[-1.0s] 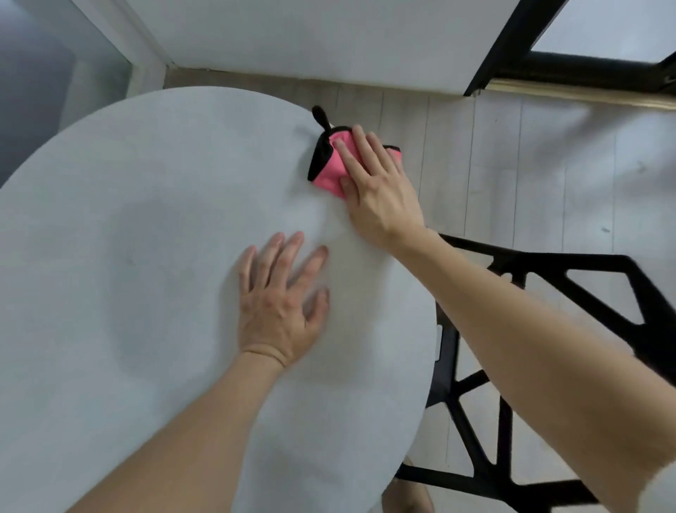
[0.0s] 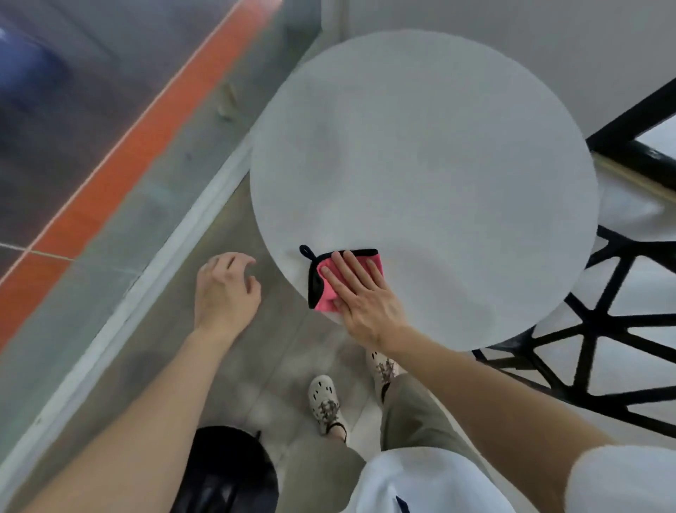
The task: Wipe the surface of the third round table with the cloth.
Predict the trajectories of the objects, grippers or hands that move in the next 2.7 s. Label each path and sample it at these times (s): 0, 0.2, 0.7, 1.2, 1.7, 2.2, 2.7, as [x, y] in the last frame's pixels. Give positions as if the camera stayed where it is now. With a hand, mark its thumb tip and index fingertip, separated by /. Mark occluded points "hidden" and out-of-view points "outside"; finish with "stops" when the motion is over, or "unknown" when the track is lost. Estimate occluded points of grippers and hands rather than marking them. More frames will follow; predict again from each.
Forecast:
pink cloth with black trim: [343, 278] [300, 229] [324, 90] [524, 98] [501, 274] [335, 202] [371, 208]
left hand: [250, 282]/[252, 266] [246, 282]/[249, 271] [340, 184]/[329, 134] [387, 174]/[390, 113] [351, 194]/[351, 157] [290, 224]/[286, 205] [352, 216]/[338, 216]
right hand: [334, 294]/[328, 263] [294, 244]/[283, 216] [316, 102]/[310, 79] [510, 103]/[519, 82] [482, 281]/[507, 257] [336, 198]/[339, 179] [404, 212]/[402, 211]

